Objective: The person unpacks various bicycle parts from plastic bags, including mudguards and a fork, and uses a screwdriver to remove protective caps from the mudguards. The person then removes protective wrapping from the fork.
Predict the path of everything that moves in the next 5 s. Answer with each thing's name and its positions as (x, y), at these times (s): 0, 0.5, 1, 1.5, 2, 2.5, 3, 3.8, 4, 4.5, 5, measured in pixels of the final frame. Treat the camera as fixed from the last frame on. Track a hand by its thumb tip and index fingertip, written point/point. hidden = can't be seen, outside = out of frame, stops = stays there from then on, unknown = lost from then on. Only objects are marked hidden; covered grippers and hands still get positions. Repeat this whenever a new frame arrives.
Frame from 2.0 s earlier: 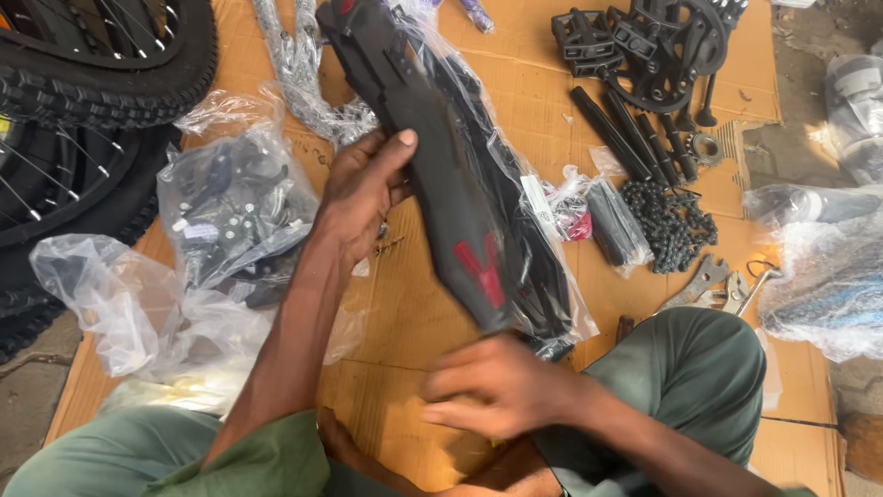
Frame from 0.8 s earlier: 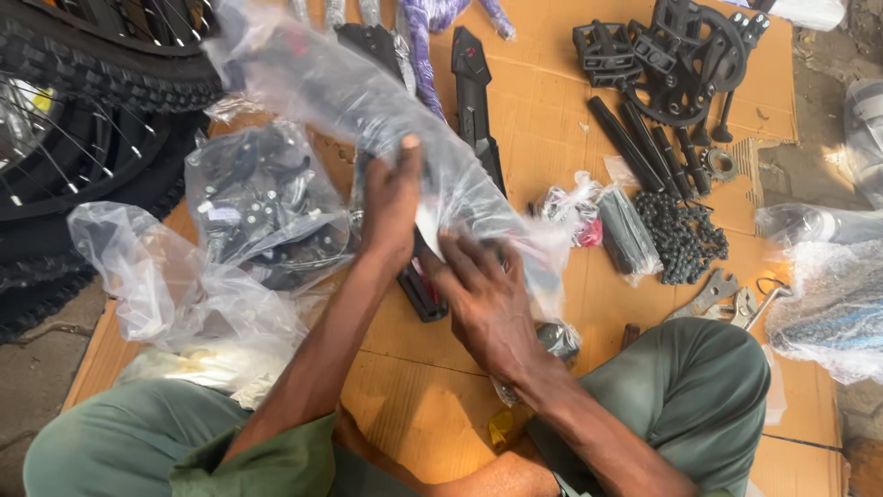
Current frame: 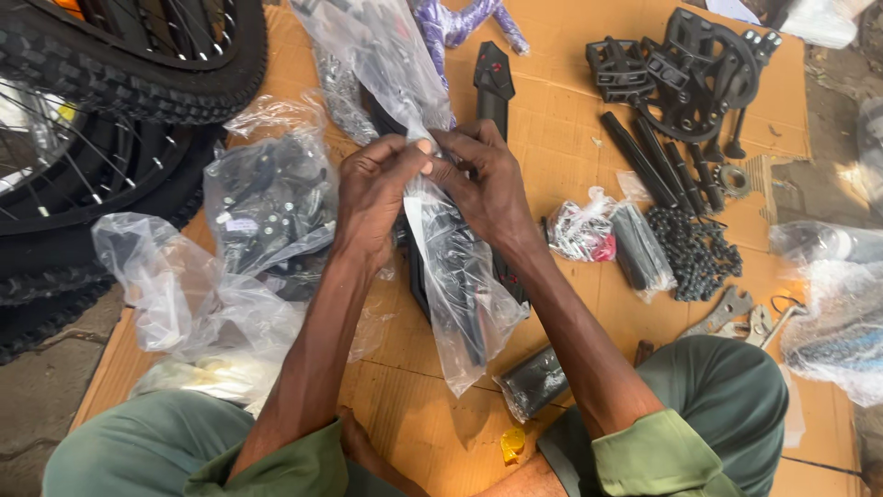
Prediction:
long black Stryder mudguard: (421, 186) (422, 196) (460, 201) (433, 230) (437, 257) (457, 256) (462, 261) (473, 267) (483, 255) (485, 273) (510, 285)
long clear plastic bag: (421, 186) (422, 196) (457, 194) (436, 223) (437, 250) (452, 256) (466, 240) (480, 266) (490, 255) (506, 251) (525, 242)
left hand: (423, 148)/(426, 151) (438, 158)/(433, 146) (428, 205)/(428, 208) (431, 171)/(430, 161) (419, 187)/(434, 174) (345, 168)/(340, 179) (492, 182)/(434, 143) (471, 159)/(466, 174) (405, 144)/(410, 170) (511, 201)/(467, 168) (550, 238)/(518, 169)
right hand: (430, 165)/(433, 138) (450, 146)/(450, 142) (514, 114)/(513, 115) (479, 171)/(468, 166) (469, 174)/(464, 169) (549, 135)/(543, 150) (526, 126)/(509, 136) (524, 125)/(517, 125) (562, 95)/(560, 111) (530, 110)/(528, 138) (488, 74)/(508, 17)

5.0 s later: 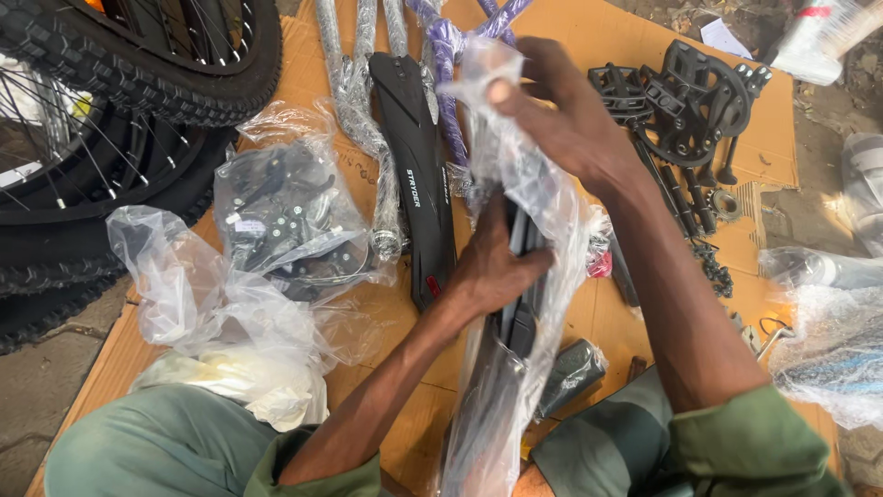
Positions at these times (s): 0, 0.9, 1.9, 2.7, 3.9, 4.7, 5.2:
long black Stryder mudguard: (508, 297) (474, 279) (475, 279) (485, 274) (405, 167) (442, 154) (442, 154)
long clear plastic bag: (524, 255) (473, 255) (486, 250) (477, 313) (475, 417) (293, 388) (351, 402)
left hand: (549, 253)/(520, 185) (505, 233)/(493, 194) (507, 206)/(509, 171) (527, 232)/(514, 163) (370, 19)/(334, 8) (385, 279)/(431, 270) (395, 268)/(398, 252)
right hand: (497, 95)/(517, 43) (612, 65)/(594, 62) (521, 128)/(541, 114) (558, 82)/(567, 69) (499, 403)/(500, 328) (279, 428)/(272, 365) (333, 437)/(297, 409)

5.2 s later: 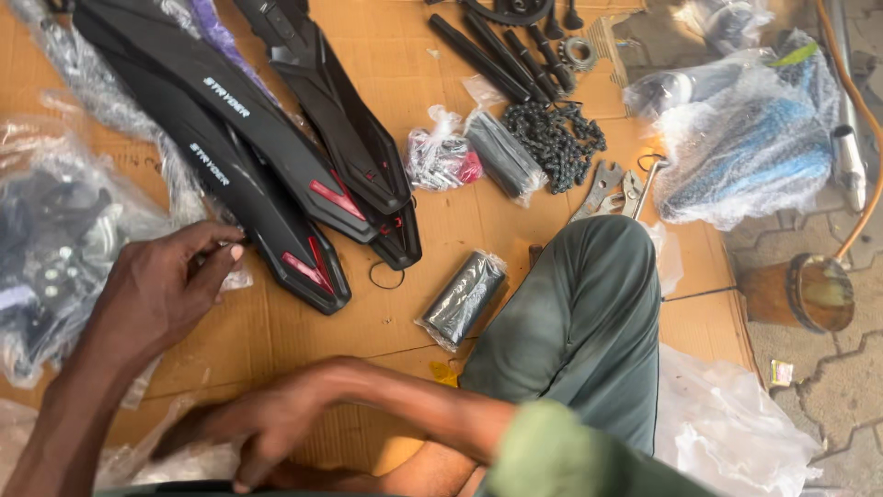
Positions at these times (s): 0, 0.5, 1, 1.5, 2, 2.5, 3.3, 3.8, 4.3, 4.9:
short black mudguard with red accents: (324, 90) (324, 90) (324, 90) (324, 90) (324, 90) (324, 90) (296, 60) (135, 150) (65, 85) (67, 95)
yellow screwdriver with green handle: hidden hidden hidden (573, 331) (568, 331) (779, 382) (338, 45) (308, 208) (344, 127) (234, 223)
small clear plastic bag: (666, 260) (688, 304) (703, 335) outside (673, 485) hidden hidden hidden hidden hidden
left hand: (232, 257)/(233, 237) (254, 245)/(241, 223) (323, 342)/(306, 266) (431, 438)/(406, 320) (453, 434)/(404, 322) (353, 239)/(348, 228) (234, 147)/(241, 149) (42, 75)/(107, 70) (134, 97)/(85, 64) (153, 119)/(115, 99)
right hand: (247, 453)/(195, 446) (665, 280)/(673, 250) (751, 364)/(747, 327) outside (559, 368)/(536, 336) (761, 376)/(706, 357) (384, 107)/(389, 101) (400, 181)/(362, 162) (384, 217)/(390, 168) (328, 294)/(307, 237)

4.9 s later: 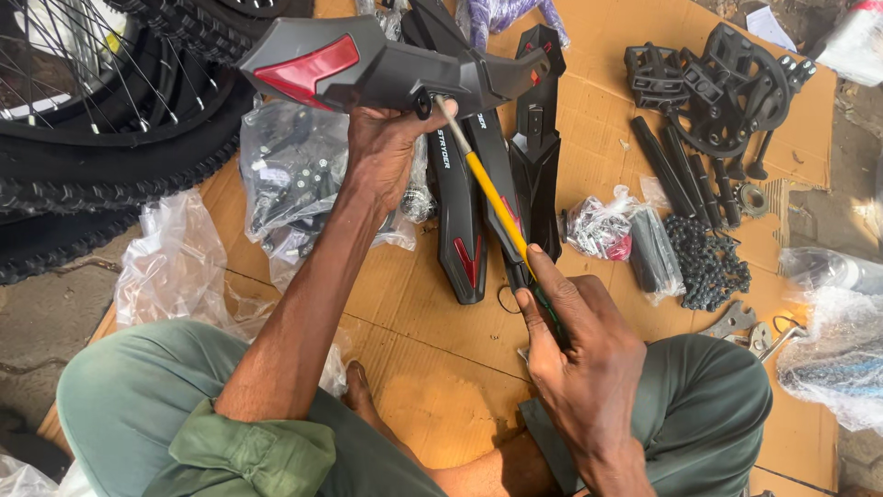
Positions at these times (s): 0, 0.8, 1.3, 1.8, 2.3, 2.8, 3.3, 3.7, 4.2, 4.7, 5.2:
short black mudguard with red accents: (421, 76) (425, 81) (424, 105) (434, 99) (424, 98) (423, 102) (422, 102) (414, 101) (417, 110) (420, 110) (411, 46)
yellow screwdriver with green handle: (499, 210) (490, 226) (482, 251) (481, 247) (501, 237) (490, 243) (491, 239) (484, 236) (478, 244) (479, 247) (459, 312)
left hand: (450, 113)/(435, 89) (450, 126)/(436, 99) (454, 148)/(446, 123) (460, 141)/(452, 115) (452, 134)/(440, 111) (453, 136)/(443, 116) (448, 138)/(439, 119) (445, 138)/(434, 115) (447, 149)/(435, 126) (451, 149)/(440, 124) (382, 53)/(336, 62)
right hand: (523, 295)/(539, 245) (506, 308)/(524, 261) (493, 306)/(512, 290) (492, 306)/(484, 306) (510, 303)/(527, 270) (499, 304)/(512, 276) (500, 306)/(517, 274) (499, 296)/(512, 274) (502, 292)/(482, 317) (515, 295)/(491, 317) (500, 298)/(586, 234)

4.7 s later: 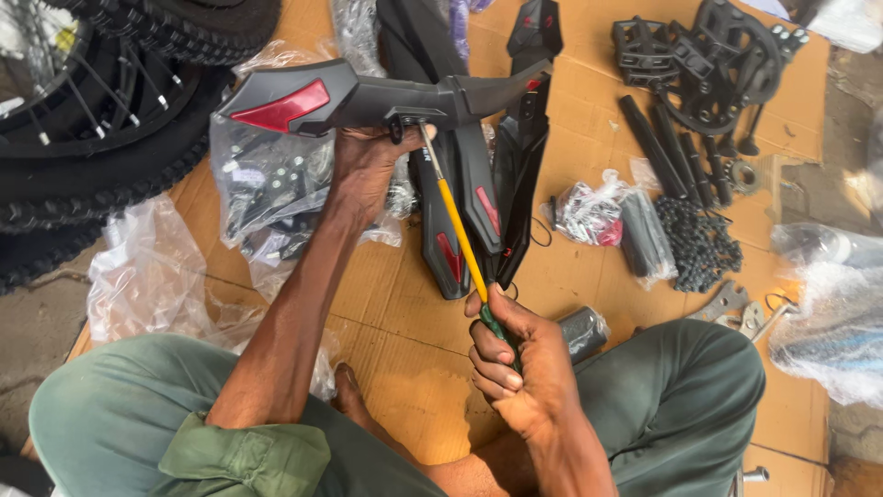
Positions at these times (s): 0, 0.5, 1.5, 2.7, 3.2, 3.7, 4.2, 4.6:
short black mudguard with red accents: (393, 101) (355, 36) (822, 145) (812, 156) stops
short black mudguard with red accents: (524, 138) (524, 138) (524, 138) (432, 67) (388, 68) (393, 82) (409, 92) (416, 98)
yellow screwdriver with green handle: (464, 242) (448, 306) (448, 306) (448, 306) (435, 295) (544, 224) (479, 234) (479, 236)
left hand: (432, 139)/(418, 113) (349, 40)/(300, 52) (439, 144)/(435, 132) (417, 63)/(434, 59) (430, 106)/(404, 72) (431, 113)/(409, 87) (441, 123)/(422, 105) (445, 131)/(424, 107)
right hand: (502, 289)/(479, 313) (487, 291)/(573, 222) (769, 178)/(809, 186) (503, 146)/(497, 115) (437, 348)/(447, 294) (537, 316)/(550, 260) (489, 309)/(507, 261) (498, 302)/(505, 263)

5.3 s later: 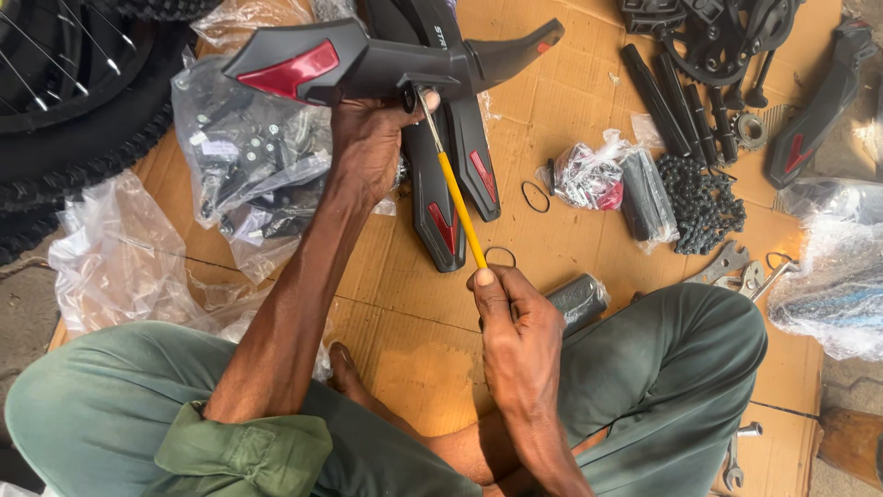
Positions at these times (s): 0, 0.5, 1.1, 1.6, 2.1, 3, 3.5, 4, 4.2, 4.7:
long black Stryder mudguard: (459, 117) (459, 117) (459, 117) (459, 117) (459, 117) (459, 117) (459, 117) (459, 117) (459, 117) outside
short black mudguard with red accents: (403, 66) (405, 53) (401, 49) (404, 59) (404, 63) (475, 20) outside (867, 56) stops
yellow screwdriver with green handle: (464, 214) (464, 197) (484, 206) (491, 205) (479, 213) (424, 288) stops
left hand: (434, 108)/(418, 80) (432, 95)/(412, 68) (435, 94)/(426, 74) (435, 101)/(426, 83) (435, 108)/(426, 85) (438, 45)/(448, 40) (450, 124)/(437, 98) (446, 123)/(433, 93) (440, 97)/(430, 85) outside
right hand: (481, 270)/(472, 283) (483, 261)/(471, 268) (498, 278)/(513, 244) (507, 268)/(522, 233) (497, 267)/(492, 289) (539, 226)/(589, 141) (824, 128)/outside (756, 107)/(825, 72) (572, 135)/(598, 81) (523, 145)/(542, 66)

